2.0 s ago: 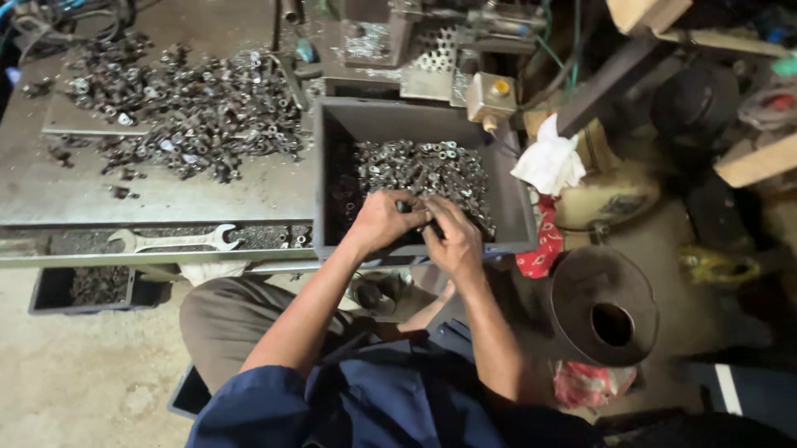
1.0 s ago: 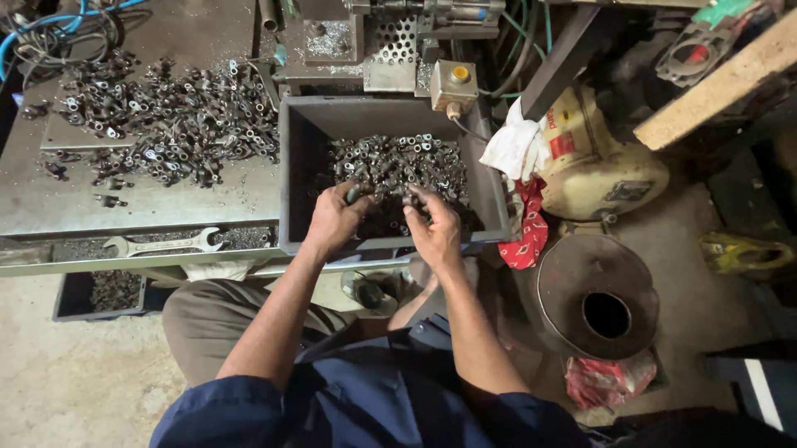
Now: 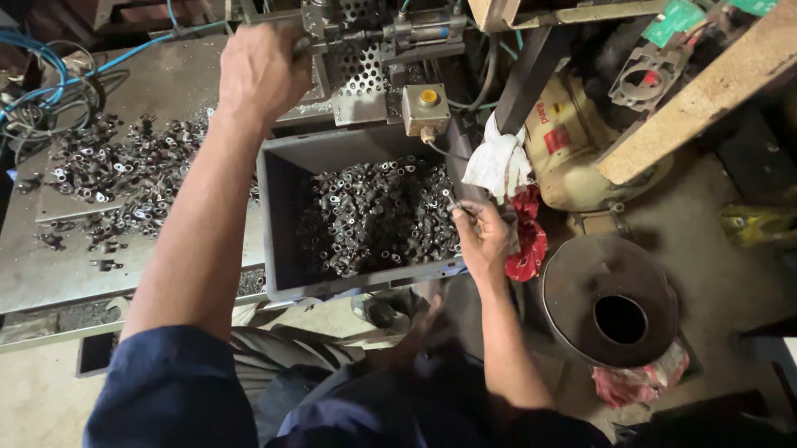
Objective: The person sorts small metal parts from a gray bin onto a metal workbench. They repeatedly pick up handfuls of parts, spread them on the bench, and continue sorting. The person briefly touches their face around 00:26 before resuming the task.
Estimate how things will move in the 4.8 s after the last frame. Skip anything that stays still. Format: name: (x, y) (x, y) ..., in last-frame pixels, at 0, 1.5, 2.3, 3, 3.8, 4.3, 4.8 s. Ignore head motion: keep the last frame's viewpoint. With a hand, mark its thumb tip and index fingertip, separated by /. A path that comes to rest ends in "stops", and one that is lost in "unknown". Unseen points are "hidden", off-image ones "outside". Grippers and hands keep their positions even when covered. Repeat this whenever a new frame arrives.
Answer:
thin file with teal handle: (303, 45) hidden (287, 170) (281, 166) (285, 171) (231, 196) (165, 228)
small metal eyelet part: (455, 204) (447, 205) (388, 156) (342, 51) hidden hidden hidden
left hand: (299, 55)/(302, 45) (313, 44)/(309, 44) (288, 179)/(289, 160) (281, 177)/(283, 158) (284, 185)/(287, 161) (235, 193)/(230, 180) (164, 248)/(175, 224)
right hand: (457, 213)/(461, 204) (450, 211)/(454, 203) (402, 164)/(397, 154) (335, 32)/(344, 32) (391, 123)/(410, 94) (367, 243)/(375, 218) (363, 241)/(367, 224)

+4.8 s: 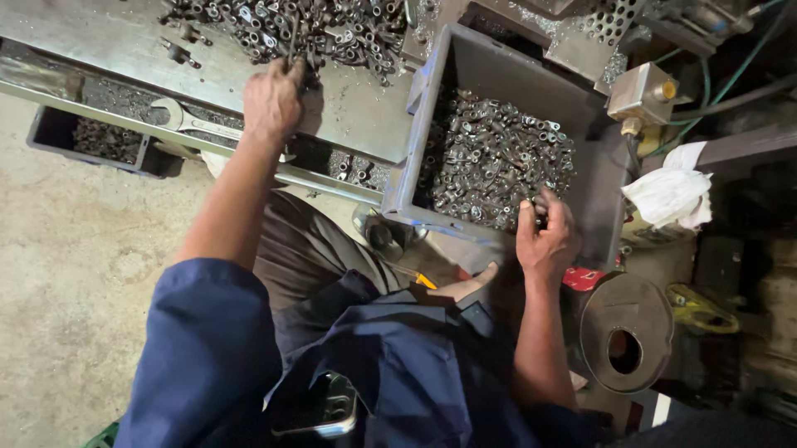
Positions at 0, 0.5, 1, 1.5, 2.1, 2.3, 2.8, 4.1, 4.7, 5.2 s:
thin file with teal handle: (290, 56) (305, 84) (497, 110) (559, 202) (513, 182) (494, 194) (507, 152) (497, 100) (493, 83) (494, 83)
small metal eyelet part: (308, 78) (314, 100) (493, 129) (570, 208) (595, 215) (586, 212) (624, 208) (605, 182) outside outside
left hand: (280, 81)/(300, 57) (311, 98)/(312, 72) (492, 134)/(495, 124) (565, 212)/(564, 201) (523, 188)/(531, 164) (501, 194)/(515, 175) (511, 154)/(518, 153) (485, 109)/(494, 97) (480, 97)/(495, 73) (485, 94)/(496, 73)
right hand: (528, 203)/(541, 189) (528, 205)/(545, 191) (553, 215)/(567, 196) (569, 217)/(574, 201) (583, 222)/(595, 202) (573, 220)/(588, 201) (619, 218)/(629, 213) (616, 191)/(619, 185) outside outside

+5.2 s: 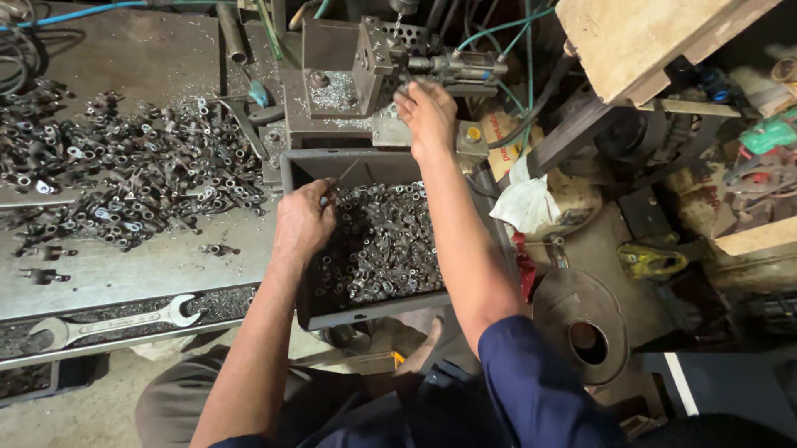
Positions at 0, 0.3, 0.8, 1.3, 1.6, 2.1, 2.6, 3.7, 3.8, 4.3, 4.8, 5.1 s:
thin file with teal handle: (334, 188) (332, 186) (331, 187) (328, 189) (280, 199) (234, 231) (230, 241) (442, 225) (440, 226) (391, 213) (402, 71) (402, 73)
small metal eyelet part: (218, 249) (218, 249) (218, 249) (218, 249) (218, 249) (224, 244) (219, 253) (435, 239) stops
left hand: (330, 199)/(332, 179) (327, 200)/(330, 178) (326, 203)/(328, 179) (328, 203)/(329, 179) (288, 198)/(287, 185) (242, 251)/(251, 234) (238, 263)/(240, 245) (464, 247)/(448, 240) (462, 249)/(445, 242) (390, 231)/(385, 215) (394, 81)/(395, 75) (400, 76)/(398, 77)
right hand: (411, 78)/(414, 75) (400, 56)/(405, 58) (448, 137)/(461, 111) (455, 191)/(476, 160) (444, 260)/(456, 238) (446, 257)/(453, 240) (447, 257)/(452, 242) (453, 261)/(460, 241) (449, 264)/(457, 246) (454, 259)/(464, 243) (458, 254)/(464, 248) (470, 252)/(471, 246)

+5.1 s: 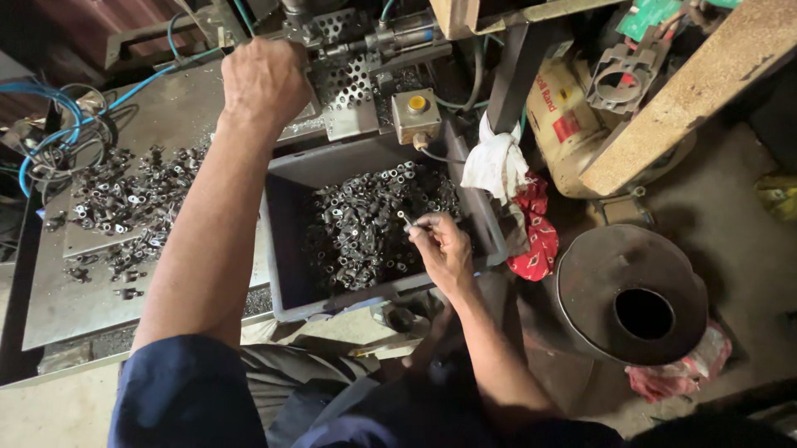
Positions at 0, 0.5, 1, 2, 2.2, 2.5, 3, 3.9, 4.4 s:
thin file with teal handle: (289, 70) (297, 71) (295, 190) (283, 185) (282, 184) (282, 186) (261, 192) (200, 192) hidden
small metal eyelet part: (407, 221) (405, 222) (370, 187) (302, 66) hidden hidden hidden hidden hidden
handful of small metal parts: hidden hidden hidden hidden hidden hidden hidden (229, 205) (228, 245)
left hand: (289, 74)/(291, 74) (297, 74)/(296, 68) (294, 201)/(295, 186) (281, 196)/(281, 177) (280, 197)/(280, 178) (280, 201)/(279, 178) (263, 198)/(260, 181) (222, 219)/(212, 189) (233, 262)/(241, 244)
right hand: (413, 231)/(418, 223) (414, 231)/(418, 225) (390, 183)/(389, 182) (310, 65)/(318, 52) (325, 102)/(335, 72) (381, 125)/(392, 91) (365, 215)/(387, 174) (350, 258)/(351, 239) (355, 260)/(361, 242)

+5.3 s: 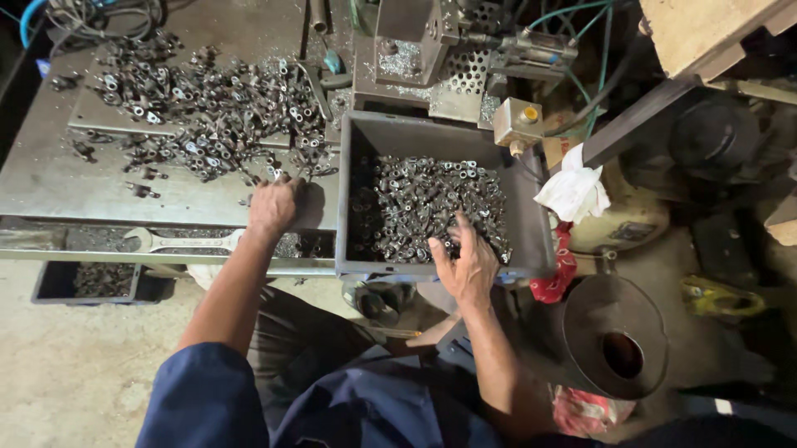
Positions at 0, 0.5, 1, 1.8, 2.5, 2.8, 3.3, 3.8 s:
thin file with teal handle: hidden (445, 175) (485, 199) (433, 174) (395, 156) (384, 148) (382, 142) (380, 142)
small metal eyelet part: (281, 178) (381, 202) (488, 228) (472, 238) (470, 222) (453, 160) (469, 48) (463, 46)
left hand: (294, 188)/(306, 176) (444, 212)/(434, 197) (479, 214)/(478, 206) (472, 30)/(466, 35) (393, 164)/(389, 156) (385, 150)/(381, 143) (385, 143)/(382, 136) (384, 143)/(381, 136)
right hand: (431, 240)/(459, 211) (462, 236)/(469, 214) (482, 235)/(484, 222) (464, 248)/(465, 232) (467, 233)/(470, 215) (468, 166)/(468, 158) (477, 37)/(478, 38) (471, 37)/(472, 28)

